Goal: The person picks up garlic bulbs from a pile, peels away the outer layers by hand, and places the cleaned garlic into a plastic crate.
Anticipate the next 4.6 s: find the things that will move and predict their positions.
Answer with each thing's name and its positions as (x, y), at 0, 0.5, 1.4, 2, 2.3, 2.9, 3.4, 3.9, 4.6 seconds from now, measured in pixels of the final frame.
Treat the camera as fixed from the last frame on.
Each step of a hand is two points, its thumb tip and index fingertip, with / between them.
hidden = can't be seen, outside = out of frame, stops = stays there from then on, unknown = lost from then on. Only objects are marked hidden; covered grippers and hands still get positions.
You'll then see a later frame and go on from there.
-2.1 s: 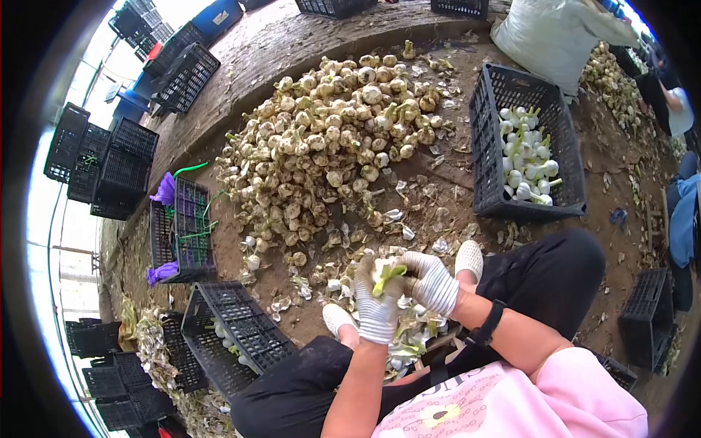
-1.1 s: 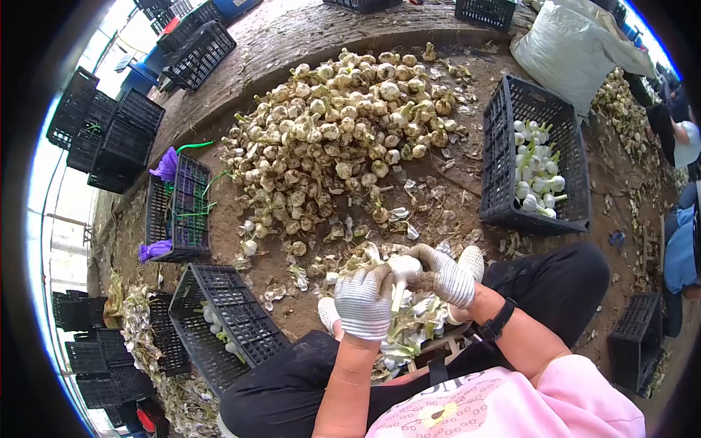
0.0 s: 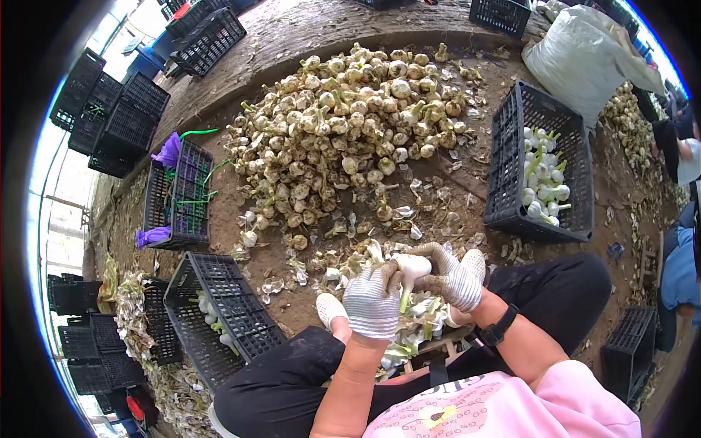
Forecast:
garlic bulb: (411, 267) (409, 270) (412, 279) (199, 316) hidden hidden hidden hidden hidden
garlic bulb: hidden hidden hidden hidden (319, 194) (368, 190) (417, 265) (404, 270) (394, 288)
left hand: (397, 274)/(394, 266) (379, 266)/(381, 263) (345, 260)/(334, 246) (200, 316)/(209, 288) (327, 187)/(318, 188) (370, 189)/(361, 180) (427, 281)/(411, 247) (421, 283)/(395, 256) (401, 302)/(371, 278)
right hand: (415, 283)/(411, 255) (424, 282)/(406, 252) (426, 294)/(400, 285) (408, 270)/(399, 264) (407, 266)/(397, 263) (429, 239)/(423, 233) (425, 249)/(420, 244) (422, 260)/(416, 257) (417, 268)/(409, 265)

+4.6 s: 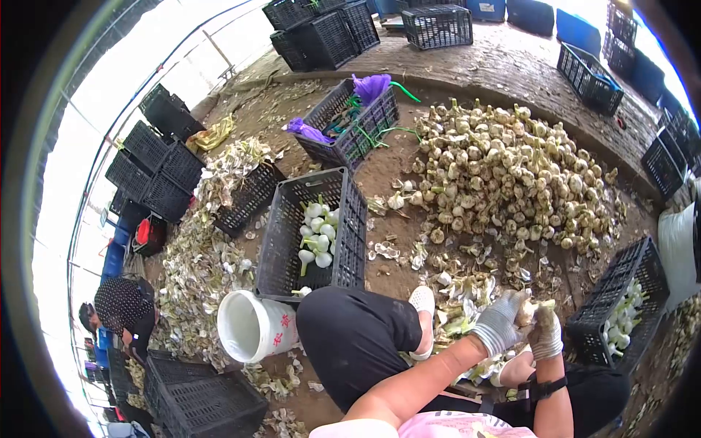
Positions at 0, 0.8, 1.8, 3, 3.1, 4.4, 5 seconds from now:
garlic bulb: (525, 313) (531, 319) (508, 301) (520, 312) (526, 311) hidden hidden
garlic bulb: hidden hidden hidden hidden hidden (495, 252) (539, 293)
left hand: (529, 324)/(526, 293) (526, 323)/(536, 295) (501, 276)/(511, 278) (513, 303)/(513, 304) (505, 289)/(507, 294) (504, 261)/(494, 242) (531, 297)/(540, 281)
right hand: (545, 310)/(536, 307) (541, 320)/(530, 314) (578, 307)/(572, 303) (521, 325)/(522, 311) (535, 319)/(526, 311) (539, 310)/(535, 304) (549, 306)/(549, 301)

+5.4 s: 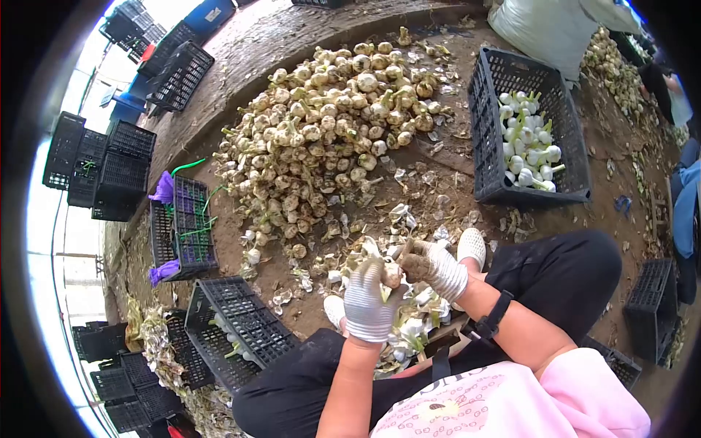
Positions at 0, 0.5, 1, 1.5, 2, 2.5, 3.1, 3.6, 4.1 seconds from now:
garlic bulb: (389, 274) (387, 280) (386, 280) (383, 282) (386, 283) (377, 283) (379, 289) (362, 283) (373, 290)
left hand: (400, 286)/(381, 262) (392, 292)/(382, 272) (396, 292)/(380, 272) (393, 290)/(378, 268) (401, 294)/(376, 268) (382, 286)/(371, 267) (393, 296)/(377, 269) (373, 292)/(353, 269) (388, 305)/(365, 272)
right hand: (399, 258)/(398, 256) (394, 261)/(390, 263) (391, 262)/(391, 263) (388, 268)/(387, 264) (387, 268)/(389, 264) (389, 278)/(387, 270) (393, 279)/(387, 271) (403, 289)/(391, 255) (409, 281)/(403, 263)

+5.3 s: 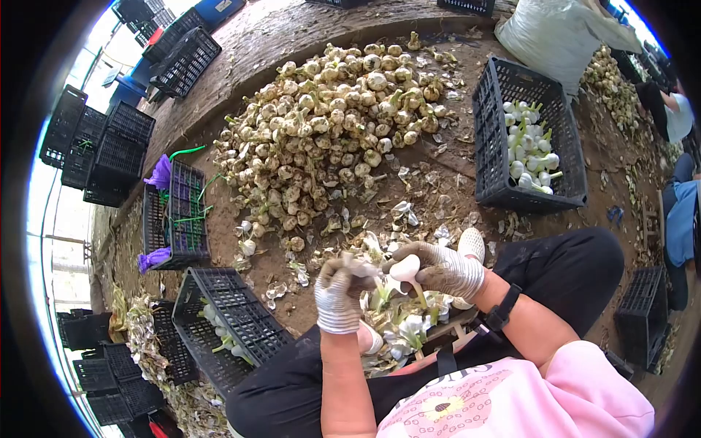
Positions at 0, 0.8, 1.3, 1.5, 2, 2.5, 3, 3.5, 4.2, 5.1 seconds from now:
garlic bulb: hidden hidden (350, 179) (380, 204) (395, 258) (403, 273) (385, 269) (368, 275) (405, 264) (410, 257)
left hand: (344, 263)/(348, 264) (358, 199)/(340, 195) (354, 180)/(344, 172) (385, 212)/(374, 193) (401, 274)/(384, 252) (395, 280)/(383, 257) (378, 273)/(364, 255) (334, 264)/(354, 256) (393, 275)/(389, 271) (288, 311)/(297, 300)
right hand: (422, 275)/(396, 255) (408, 242)/(395, 243) (419, 239)/(413, 236) (420, 223)/(418, 216) (405, 240)/(391, 242) (402, 257)/(389, 264) (407, 262)/(400, 256) (420, 241)/(420, 229) (404, 274)/(405, 252) (421, 256)/(410, 259)

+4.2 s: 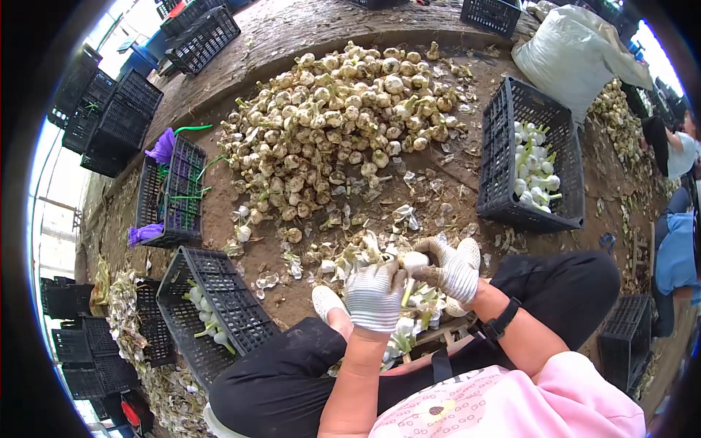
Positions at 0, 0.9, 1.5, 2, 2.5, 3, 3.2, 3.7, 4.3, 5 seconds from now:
garlic bulb: (413, 263) (420, 256) (408, 252) (410, 250) (406, 278) (412, 266) (407, 275) (417, 268) (419, 274) hidden
left hand: (401, 272)/(397, 268) (299, 296)/(311, 285) (405, 266)/(394, 250) (414, 260)/(389, 240) (386, 249)/(393, 254) (414, 277)/(405, 266) (396, 265)/(392, 265) (415, 279)/(405, 266) (397, 262)/(396, 265) (387, 156)/(364, 150)
right hand: (411, 272)/(412, 252) (431, 256)/(418, 258) (421, 266)/(409, 254) (424, 264)/(408, 259) (422, 291)/(407, 284) (425, 277)/(410, 277) (424, 282)/(410, 284) (425, 286)/(419, 293) (416, 284)/(404, 298) (433, 235)/(424, 230)

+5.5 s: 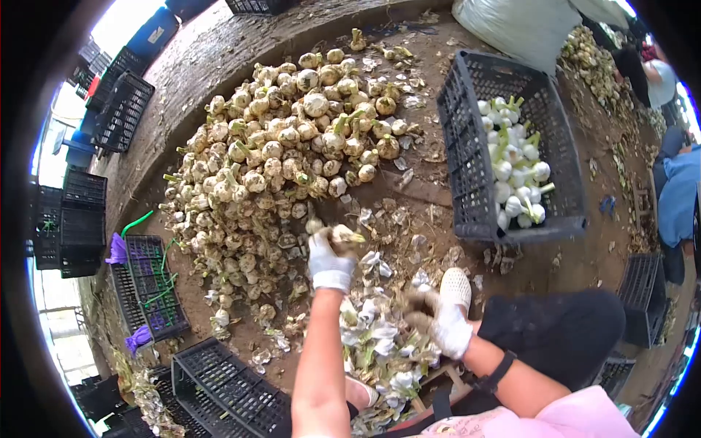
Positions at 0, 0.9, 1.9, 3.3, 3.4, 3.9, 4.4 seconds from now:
garlic bulb: (341, 238) (384, 390) (361, 383) (376, 387) (378, 394) (385, 393) (561, 209)
left hand: (348, 243)/(330, 231) (400, 392)/(371, 379) (332, 377)/(346, 354) (356, 392)/(357, 390) (331, 400)/(334, 398) (383, 408)/(365, 394) (335, 324)/(327, 319)
right hand: (407, 319)/(406, 298) (395, 378)/(382, 365) (385, 389)/(375, 379) (389, 398)/(374, 377) (390, 396)/(376, 385) (396, 396)/(378, 378) (407, 353)/(389, 339)

